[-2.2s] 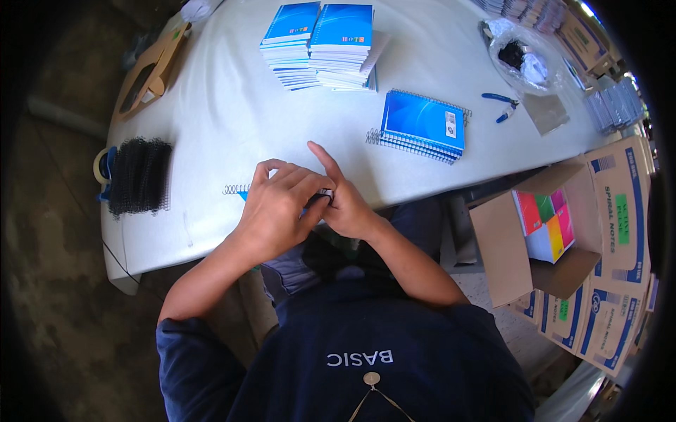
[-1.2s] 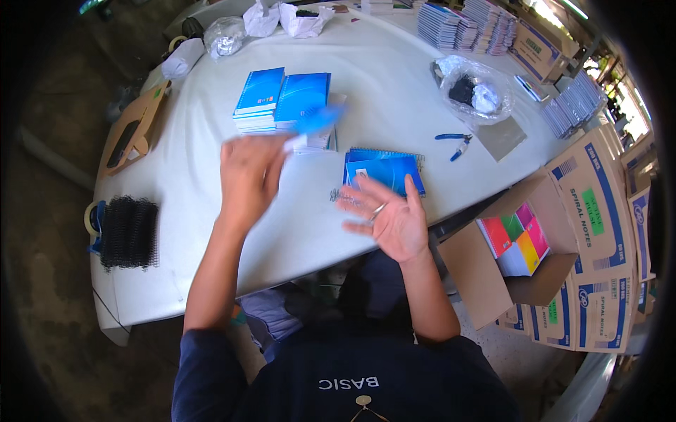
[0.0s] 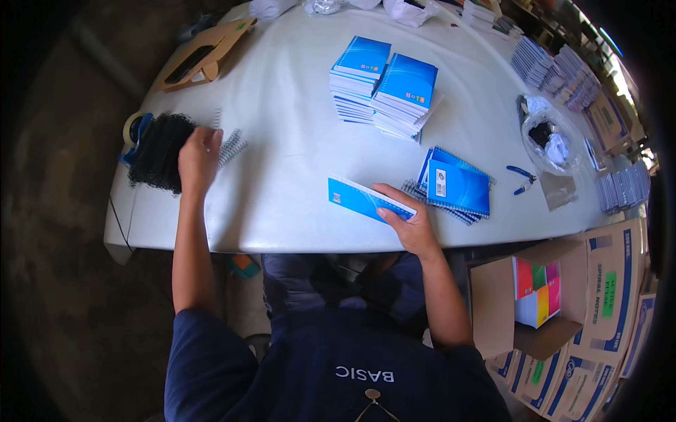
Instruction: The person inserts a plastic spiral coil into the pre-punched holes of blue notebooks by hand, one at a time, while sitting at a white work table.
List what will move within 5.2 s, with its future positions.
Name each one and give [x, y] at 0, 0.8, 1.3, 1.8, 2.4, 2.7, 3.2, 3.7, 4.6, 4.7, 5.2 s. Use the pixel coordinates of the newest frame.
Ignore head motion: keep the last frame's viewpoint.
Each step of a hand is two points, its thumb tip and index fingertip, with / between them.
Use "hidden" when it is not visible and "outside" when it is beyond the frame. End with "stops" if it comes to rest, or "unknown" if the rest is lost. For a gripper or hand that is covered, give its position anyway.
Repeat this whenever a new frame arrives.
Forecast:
blue notebook: [370, 200] [370, 200] [369, 202] [362, 208] [349, 221] [332, 239] [338, 246] [330, 230] [343, 225] [383, 214] [466, 179]
black spiral coil: [209, 151] [284, 196] [281, 190] [279, 184] [276, 181] [260, 203] [283, 217] [307, 212] [324, 219] [374, 197] [467, 157]
black spiral coil: [214, 132] [298, 166] [291, 145] stops
left hand: [231, 133]/[219, 131] [325, 161]/[305, 192] [325, 165]/[314, 186] [315, 191]/[329, 169] [337, 212]/[309, 146] [316, 238]/[258, 163] [330, 294]/[319, 239] [344, 305]/[344, 235] [357, 230]/[372, 209] [379, 202]/[381, 151] [457, 199]/[463, 173]
right hand: [380, 210]/[374, 189] [383, 213]/[374, 189] [387, 217]/[373, 192] [370, 219]/[363, 200] [358, 226]/[351, 210] [344, 243]/[334, 227] [347, 247]/[334, 231] [335, 249]/[329, 226] [346, 234]/[344, 220] [393, 217]/[400, 194] [493, 199]/[490, 188]

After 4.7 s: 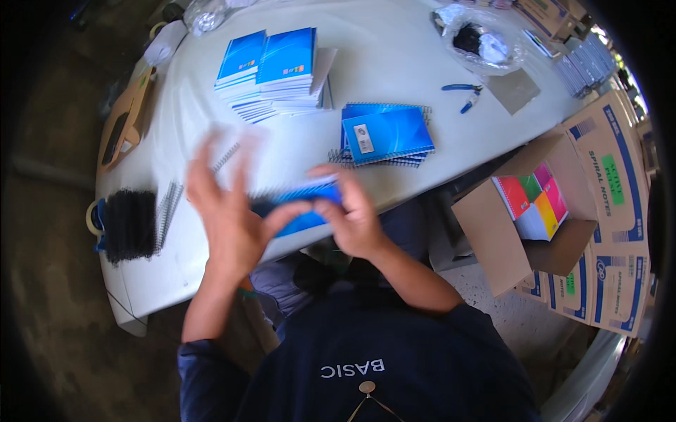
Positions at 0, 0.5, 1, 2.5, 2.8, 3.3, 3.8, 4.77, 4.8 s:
blue notebook: [296, 206] [392, 123] [387, 121] [383, 125] [387, 123] [388, 125] [390, 126] [383, 121] [383, 121]
blue notebook: [286, 55] [286, 55] [286, 55] [286, 55] [286, 55] [286, 55] [286, 55] [314, 173] [313, 176]
black spiral coil: [287, 190] [386, 100] [392, 100] [382, 104] [387, 101] [390, 103] [392, 103] [386, 100] [386, 100]
left hand: [293, 193]/[260, 148] [393, 148]/[385, 119] [356, 114]/[344, 113] [361, 159]/[358, 115] [360, 164]/[347, 103] [367, 162]/[358, 132] [371, 161]/[356, 133] [225, 168]/[218, 156] [228, 168]/[220, 157]
right hand: [316, 201]/[314, 174] [436, 130]/[430, 119] [399, 125]/[421, 119] [383, 159]/[383, 101] [391, 152]/[411, 84] [408, 163]/[427, 129] [410, 156]/[426, 125] [326, 181]/[315, 167] [325, 183]/[314, 168]

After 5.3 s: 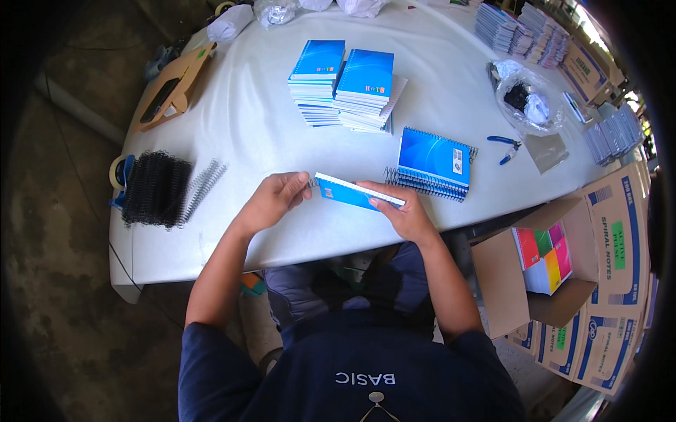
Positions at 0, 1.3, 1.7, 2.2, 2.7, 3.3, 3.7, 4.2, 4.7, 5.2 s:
blue notebook: [357, 194] [331, 244] [327, 249] [316, 226] [320, 223] [327, 221] [331, 226] [345, 227] [451, 149] [437, 155]
black spiral coil: [277, 192] [267, 212] [281, 229] [310, 219] [316, 216] [323, 211] [325, 212] [334, 218] [456, 162] [430, 173]
left hand: [309, 174]/[304, 200] [330, 283]/[298, 230] [342, 309]/[334, 269] [358, 300]/[341, 240] [356, 231]/[366, 220] [357, 224]/[370, 216] [364, 224]/[368, 215] [378, 217]/[375, 208] [403, 155]/[412, 134] [403, 167]/[393, 134]
right hand: [370, 203]/[359, 184] [341, 251]/[322, 235] [342, 253]/[322, 234] [334, 252]/[320, 230] [342, 235]/[336, 226] [341, 232]/[339, 222] [342, 230]/[341, 223] [356, 230]/[355, 215] [476, 175]/[475, 153] [452, 188]/[470, 164]

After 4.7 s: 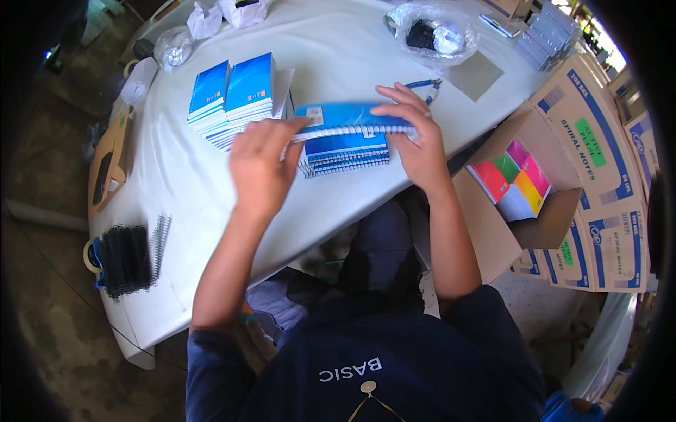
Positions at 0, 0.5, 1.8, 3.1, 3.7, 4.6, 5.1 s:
blue notebook: [349, 119] [348, 130] [338, 132] stops
blue notebook: [249, 82] [249, 82] [281, 218] [268, 219] stops
black spiral coil: [354, 131] [346, 151] hidden hidden hidden hidden hidden
black spiral coil: hidden hidden hidden [159, 243] [203, 256] [201, 253] [198, 255]
left hand: [304, 146]/[300, 124] [317, 155]/[297, 128] [282, 245]/[253, 215] [165, 232]/[159, 228] [211, 218]/[222, 242] [204, 209]/[215, 220] [208, 217]/[217, 241]
right hand: [390, 133]/[377, 112] [378, 155]/[389, 123] [297, 198]/[282, 190] [276, 221]/[260, 212] stops

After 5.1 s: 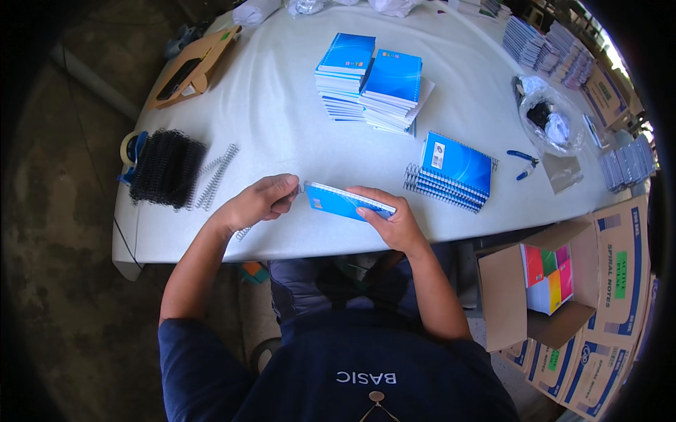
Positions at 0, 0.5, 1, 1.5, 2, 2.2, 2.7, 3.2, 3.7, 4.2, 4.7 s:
blue notebook: [349, 203] [350, 206] [329, 232] [335, 238] [322, 253] [335, 249] [334, 239] [307, 251] [343, 212] [329, 232] [328, 214]
black spiral coil: [264, 206] [264, 187] [255, 198] [271, 197] [261, 223] [280, 220] [307, 221] [284, 231] [303, 184] [306, 216] [320, 203]
left hand: [296, 174]/[290, 201] [304, 195]/[302, 180] [318, 257]/[279, 200] [328, 281]/[303, 227] [317, 266]/[322, 235] [333, 277]/[313, 235] [355, 310]/[349, 253] [335, 169]/[332, 140] [359, 184]/[337, 186] [355, 283]/[337, 220] [355, 231]/[364, 214]
right hand: [360, 212]/[349, 191] [359, 213]/[349, 197] [346, 238]/[334, 218] [347, 243]/[335, 224] [340, 251]/[323, 234] [342, 246]/[328, 225] [337, 250]/[337, 208] [318, 248]/[321, 246] [342, 213]/[336, 200] [337, 240]/[323, 215] [340, 226]/[333, 216]

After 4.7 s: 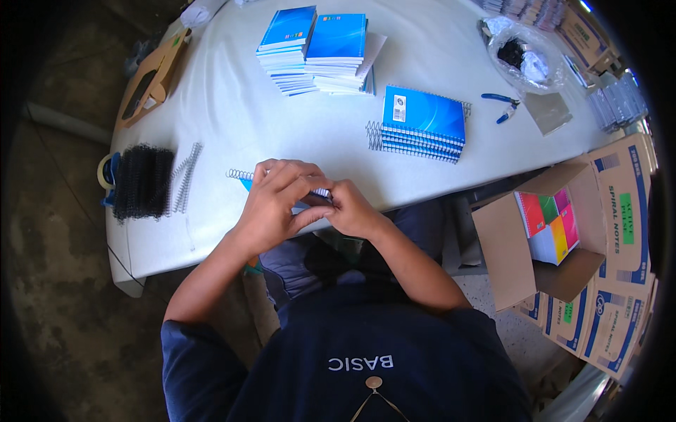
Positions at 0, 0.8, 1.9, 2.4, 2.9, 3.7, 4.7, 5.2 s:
blue notebook: [290, 192] [435, 77] [424, 109] stops
blue notebook: [337, 36] [337, 36] [344, 152] [335, 171] [334, 173] [318, 185] [302, 221] [303, 232]
black spiral coil: [280, 183] [434, 56] [429, 88] stops
black spiral coil: hidden hidden hidden [189, 163] [248, 188] [230, 188] [214, 206] [224, 222]
left hand: [321, 205]/[326, 185] [425, 105]/[429, 85] [263, 157]/[252, 137] [199, 154]/[196, 155] [269, 160]/[270, 186] [266, 188]/[265, 166] [281, 230]/[207, 187] [274, 248]/[219, 202]
right hand: [308, 202]/[299, 193] [481, 127]/[491, 120] [361, 160]/[355, 141] [342, 178]/[331, 159] [341, 180]/[332, 164] [329, 192]/[317, 173] [317, 224]/[295, 206] [314, 229]/[292, 216]

